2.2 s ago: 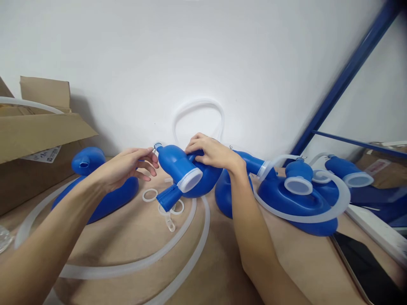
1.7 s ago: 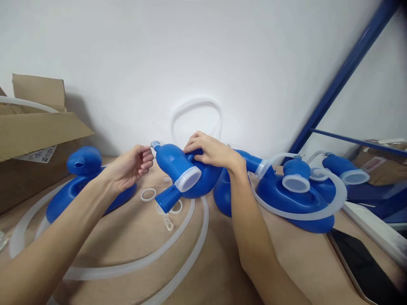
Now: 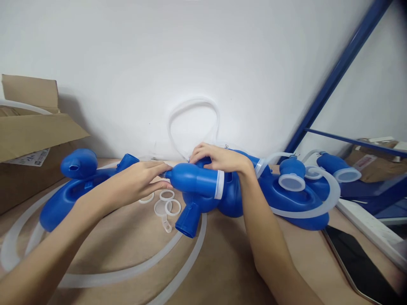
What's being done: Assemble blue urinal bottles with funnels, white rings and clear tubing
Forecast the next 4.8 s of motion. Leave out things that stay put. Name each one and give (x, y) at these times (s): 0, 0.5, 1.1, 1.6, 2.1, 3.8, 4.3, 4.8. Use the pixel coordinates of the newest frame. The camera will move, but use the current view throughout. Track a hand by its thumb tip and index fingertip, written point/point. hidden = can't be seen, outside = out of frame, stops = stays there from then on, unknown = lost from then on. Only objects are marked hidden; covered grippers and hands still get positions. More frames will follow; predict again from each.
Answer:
blue urinal bottle with funnel: (205, 188) (203, 189) (202, 188) (202, 190) (202, 189) (197, 183) (188, 179) (181, 175)
clear plastic tube: (140, 269) (139, 267) (140, 271) (137, 281) (137, 287) (118, 272) (131, 274) (131, 274)
white funnel rim ring: (220, 185) (230, 183) (225, 181) (221, 174) (220, 180) (243, 189) (199, 177) (163, 167)
left hand: (176, 182)/(175, 177) (177, 180)/(176, 174) (179, 182)/(172, 176) (179, 189)/(164, 184) (181, 187)/(170, 179) (99, 135)/(96, 138) (97, 120)/(116, 118) (152, 179)/(155, 125)
right hand: (205, 166)/(189, 169) (200, 166)/(185, 169) (196, 166)/(182, 167) (191, 171)/(181, 173) (190, 171)/(181, 173) (202, 158)/(193, 146) unknown

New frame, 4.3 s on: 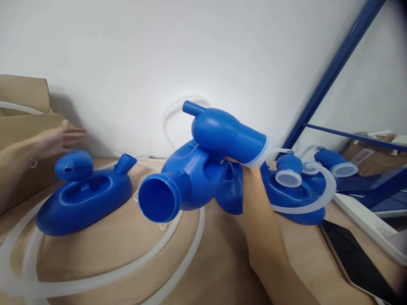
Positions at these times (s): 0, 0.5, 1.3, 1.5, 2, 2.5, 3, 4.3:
blue urinal bottle with funnel: (183, 178) (176, 174) (184, 174) (184, 180) (188, 186) stops
white funnel rim ring: (194, 176) (159, 167) (154, 154) (144, 150) (148, 158) (150, 161) (149, 164) (145, 165)
left hand: (87, 120)/(109, 117) (143, 180)/(146, 125) (160, 161)/(171, 145) (157, 160)/(163, 145) (164, 171)/(159, 151) (167, 171)/(149, 158) (163, 166)/(157, 161) (161, 163)/(152, 160)

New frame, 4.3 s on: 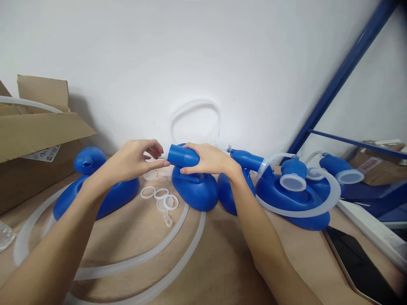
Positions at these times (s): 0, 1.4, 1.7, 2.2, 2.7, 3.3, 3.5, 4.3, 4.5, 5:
blue urinal bottle with funnel: (96, 191) hidden (94, 179) (93, 177) (99, 180) (111, 183) (112, 182) (101, 175) (101, 173) (98, 169)
white funnel rim ring: (155, 163) (158, 180) stops
right hand: (179, 171)/(178, 153) (196, 167)/(193, 146) (202, 161)/(206, 140) (201, 155)/(201, 137) (199, 158)/(199, 143) (199, 158)/(198, 145) (197, 158)/(197, 150) (198, 159)/(197, 150) (199, 158)/(198, 148) (189, 159)/(185, 138)

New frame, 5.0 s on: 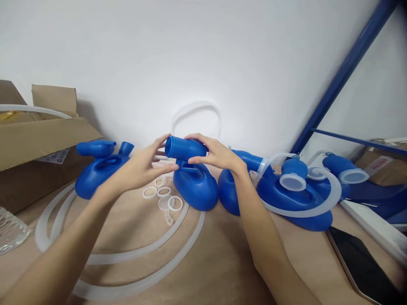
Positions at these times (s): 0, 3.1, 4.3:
blue urinal bottle with funnel: (195, 183) (104, 195) (104, 195)
blue urinal bottle with funnel: (233, 189) (237, 196) (244, 200)
clear plastic tube: (196, 104) (196, 104) (200, 118)
right hand: (188, 160)/(184, 140) (238, 174)/(237, 154) (245, 175)/(236, 153)

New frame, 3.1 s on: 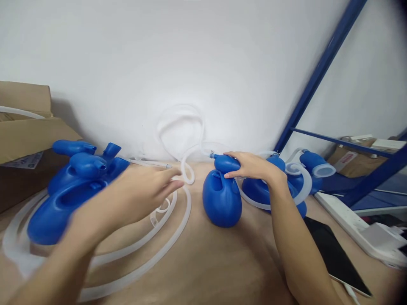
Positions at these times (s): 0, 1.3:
blue urinal bottle with funnel: (222, 195) (232, 197)
clear plastic tube: (181, 111) (185, 120)

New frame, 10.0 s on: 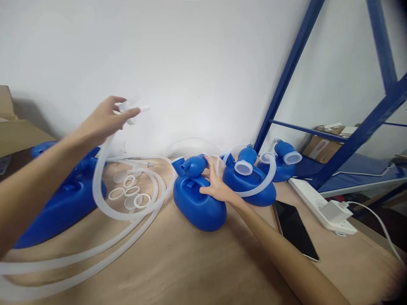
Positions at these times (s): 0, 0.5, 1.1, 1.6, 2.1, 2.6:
blue urinal bottle with funnel: (200, 198) (199, 200) (198, 201) (196, 208) (193, 209) (187, 204)
clear plastic tube: (100, 197) (105, 228) (110, 268) stops
right hand: (197, 191)/(204, 155) (196, 192)/(202, 156) (198, 195)/(199, 156) (198, 204)/(192, 160) (194, 204)/(191, 161) (192, 161)/(194, 155)

